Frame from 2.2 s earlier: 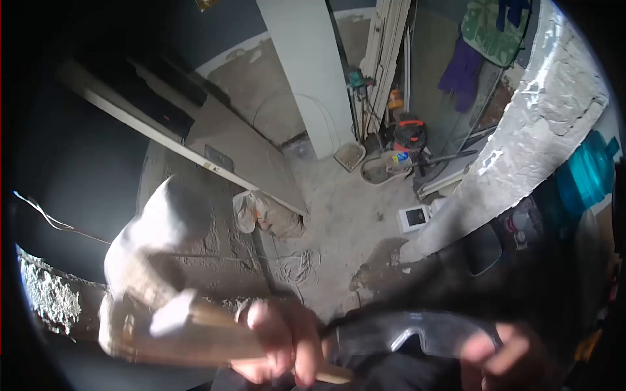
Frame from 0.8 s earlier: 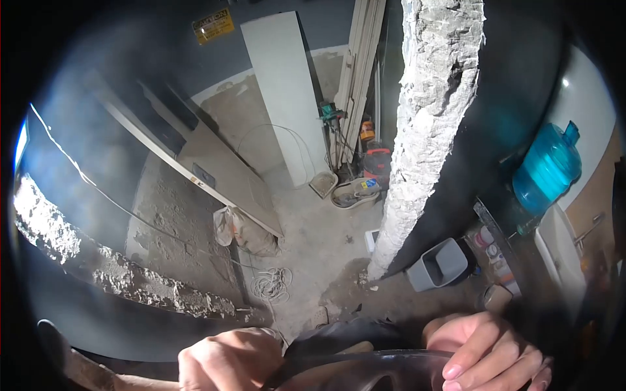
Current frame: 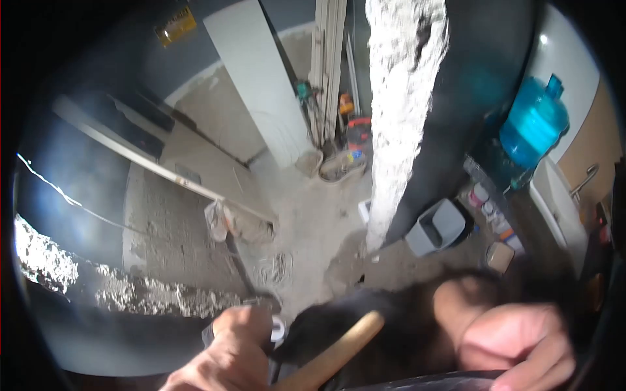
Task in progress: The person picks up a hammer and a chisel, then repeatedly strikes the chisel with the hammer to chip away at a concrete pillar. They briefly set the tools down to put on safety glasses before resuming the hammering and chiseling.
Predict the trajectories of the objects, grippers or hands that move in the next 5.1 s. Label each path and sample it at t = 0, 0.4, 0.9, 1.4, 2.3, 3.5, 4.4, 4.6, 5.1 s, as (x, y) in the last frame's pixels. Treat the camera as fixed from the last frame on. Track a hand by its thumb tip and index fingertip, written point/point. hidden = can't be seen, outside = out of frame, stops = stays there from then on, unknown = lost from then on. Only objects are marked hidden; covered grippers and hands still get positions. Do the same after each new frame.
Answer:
claw hammer with wooden handle: (308, 374) (297, 376) (280, 374) (290, 386) (281, 367) (269, 365) (311, 329) (309, 321) (267, 322)
clear safety glasses with black frame: (440, 383) (491, 389) (498, 383) outside hidden hidden (473, 342) (475, 329) hidden

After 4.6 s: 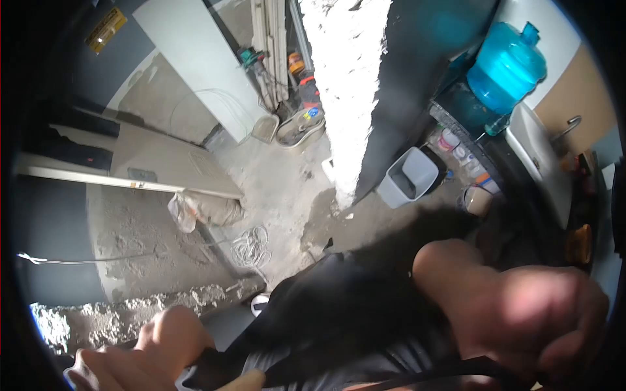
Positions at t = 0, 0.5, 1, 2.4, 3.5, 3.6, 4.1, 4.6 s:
claw hammer with wooden handle: (245, 382) (201, 388) (130, 379) outside outside outside outside (112, 378)

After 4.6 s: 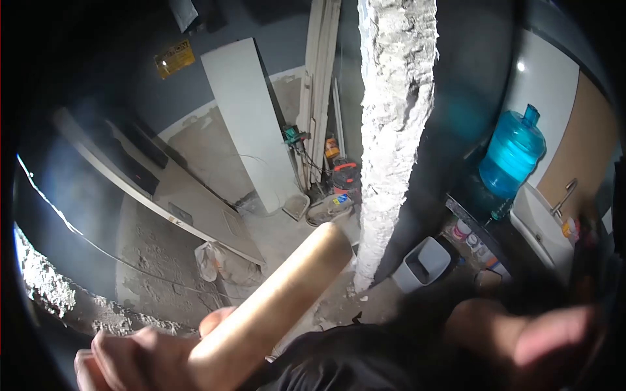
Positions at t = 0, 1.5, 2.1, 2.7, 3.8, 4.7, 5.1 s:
claw hammer with wooden handle: (249, 327) (423, 277) (415, 280) (419, 281) (445, 262) (489, 150) (432, 138)
metal chisel: hidden (396, 187) (378, 241) (383, 191) (377, 160) (369, 132) (374, 137)
left hand: outside (388, 204)/(382, 190) (373, 251)/(366, 245) (376, 207)/(372, 191) (378, 171)/(373, 161) (361, 147)/(355, 157) (367, 153)/(359, 162)

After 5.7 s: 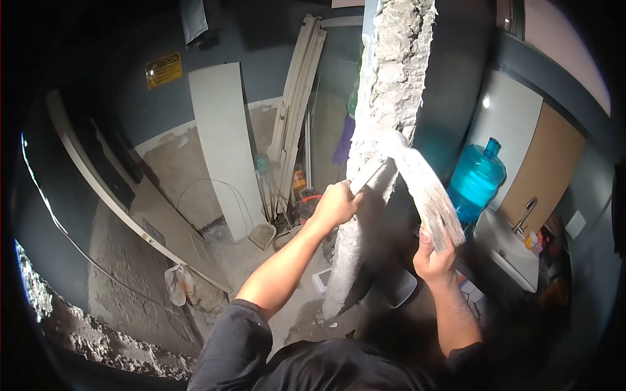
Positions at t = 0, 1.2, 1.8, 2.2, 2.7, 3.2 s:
claw hammer with wooden handle: (430, 215) (439, 241) (422, 241) (406, 210) (417, 251) (441, 262)
right hand: (418, 228)/(425, 219) (434, 260)/(416, 266) (401, 249)/(400, 247) (400, 230)/(400, 238) (413, 268)/(401, 275) (420, 264)/(407, 259)

